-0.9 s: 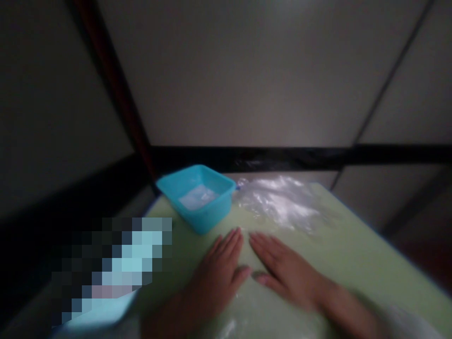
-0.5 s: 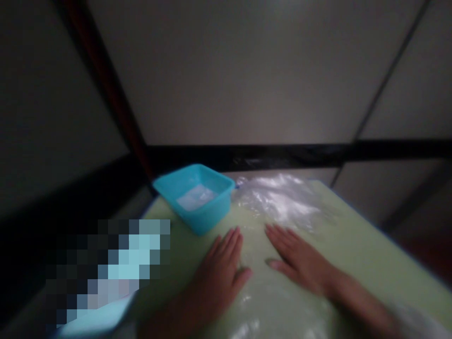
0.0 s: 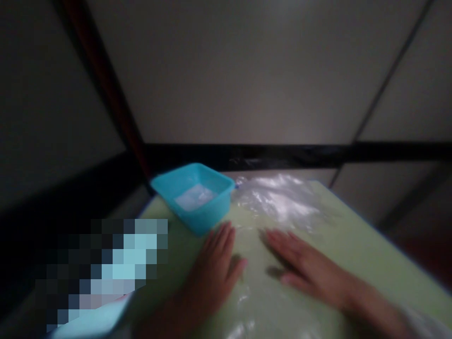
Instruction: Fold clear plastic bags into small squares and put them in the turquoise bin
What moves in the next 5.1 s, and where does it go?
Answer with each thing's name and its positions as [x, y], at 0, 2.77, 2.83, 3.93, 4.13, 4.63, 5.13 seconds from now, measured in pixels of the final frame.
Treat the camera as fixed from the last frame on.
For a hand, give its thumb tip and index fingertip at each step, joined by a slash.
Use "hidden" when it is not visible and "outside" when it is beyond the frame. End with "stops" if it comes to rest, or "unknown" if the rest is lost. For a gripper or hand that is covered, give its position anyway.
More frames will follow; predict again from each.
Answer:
right hand: [281, 282]/[266, 239] [280, 333]/[255, 267] [280, 335]/[254, 269] [274, 317]/[259, 259] unknown

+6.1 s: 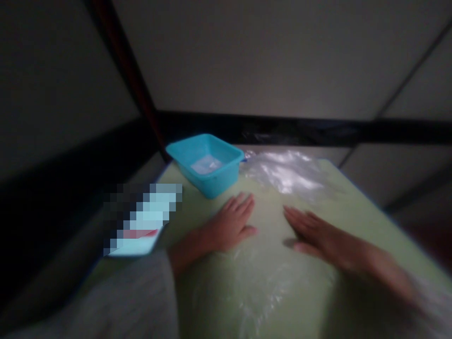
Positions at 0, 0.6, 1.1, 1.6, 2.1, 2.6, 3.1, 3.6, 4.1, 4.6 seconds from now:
clear plastic bag: [263, 256] [261, 255] [262, 256] [260, 257] [262, 261] [258, 264] [259, 264] [260, 266] [263, 265] [263, 266]
left hand: [255, 231]/[255, 205] [252, 215]/[247, 197] [245, 203]/[249, 202] [241, 196]/[245, 198] [241, 213]/[249, 212] [243, 238]/[250, 221] [251, 264]/[262, 230] [251, 266]/[263, 232] [253, 268]/[264, 233] outside/[233, 338]
right hand: [295, 249]/[283, 214] [301, 209]/[296, 209] [299, 209]/[295, 212] [300, 209]/[295, 212] [298, 209]/[286, 203] [275, 251]/[260, 218] [272, 266]/[259, 220] [293, 255]/[284, 216] [307, 237]/[302, 208] [302, 230]/[292, 212]

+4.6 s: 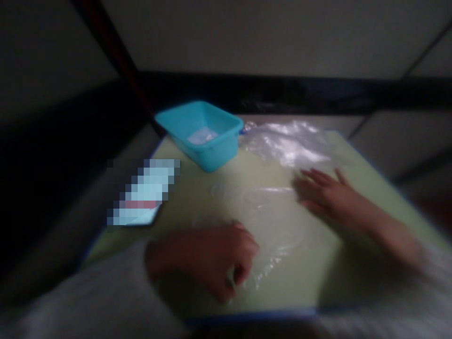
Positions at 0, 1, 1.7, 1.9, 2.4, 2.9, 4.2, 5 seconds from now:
clear plastic bag: [263, 234] [263, 226] [261, 224] [259, 223] [258, 223] [258, 218] [259, 221] [259, 222]
left hand: [232, 297]/[234, 290] [253, 229]/[254, 214] [244, 223]/[254, 207] [244, 221]/[254, 206] [243, 218]/[252, 203] [247, 215]/[259, 197] [254, 229]/[261, 202] [233, 197]/[241, 184]
right hand: [303, 202]/[294, 185] [303, 202]/[292, 187] [280, 239]/[266, 232] [268, 257]/[254, 243] [267, 255]/[253, 240] [268, 264]/[244, 244] [281, 281]/[260, 265] [299, 224]/[283, 219]

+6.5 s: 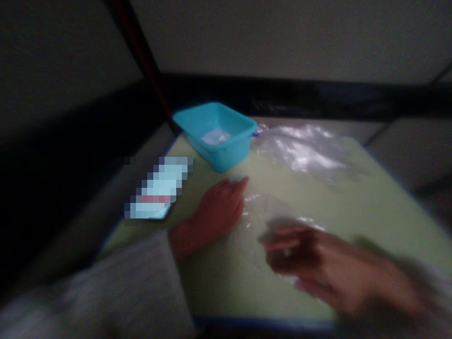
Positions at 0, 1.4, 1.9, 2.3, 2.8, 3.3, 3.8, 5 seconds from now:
clear plastic bag: [265, 231] [269, 228] [277, 232] [277, 233] [276, 238] [276, 240] [275, 242] [280, 242]
left hand: [241, 198]/[248, 183] [290, 299]/[294, 294] [273, 300]/[279, 306] [267, 320]/[267, 319] [239, 190]/[246, 178] [250, 200]/[259, 185] [261, 202]/[265, 187] [261, 206]/[266, 193]
right hand: [296, 287]/[272, 277] [274, 198]/[263, 183] [298, 194]/[287, 185] [303, 191]/[291, 185] [296, 203]/[283, 184] [295, 205]/[278, 190] [295, 199]/[287, 216] [326, 305]/[320, 295]

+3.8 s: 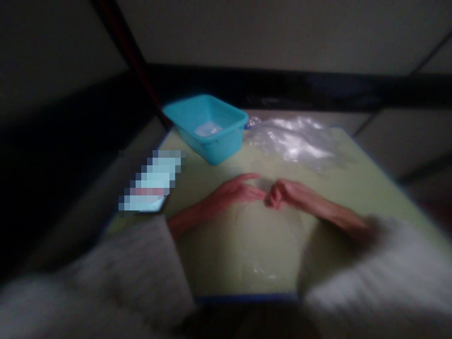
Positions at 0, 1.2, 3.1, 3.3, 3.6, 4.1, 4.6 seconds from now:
clear plastic bag: [268, 228] [273, 228] [272, 228] [271, 229] [271, 229] [270, 224] [270, 218]
left hand: [254, 191]/[258, 178] [254, 195]/[260, 183] [255, 196]/[263, 189] [254, 197]/[262, 188] [255, 197]/[263, 195] [256, 197]/[264, 192] [259, 196]/[266, 200]
right hand: [286, 186]/[279, 203] [316, 281]/[310, 272] unknown

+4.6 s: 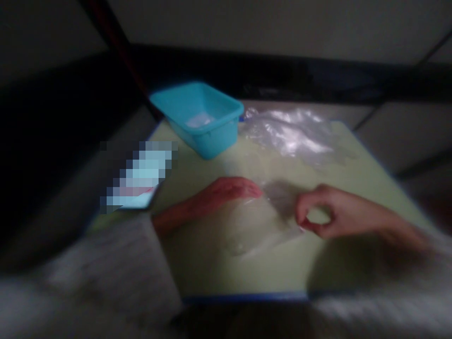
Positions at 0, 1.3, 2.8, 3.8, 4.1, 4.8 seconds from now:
clear plastic bag: [264, 215] [262, 180] [270, 213] [264, 188] [265, 186] [262, 184]
left hand: [253, 191]/[261, 195] [253, 181]/[258, 189] [247, 235]/[264, 228] [246, 189]/[263, 191] [245, 186]/[260, 183] [243, 188]/[243, 168]
right hand: [311, 226]/[306, 231] [297, 189]/[290, 168] [299, 233]/[277, 220] [292, 182]/[282, 197] [290, 179]/[278, 184] [289, 189]/[290, 164]

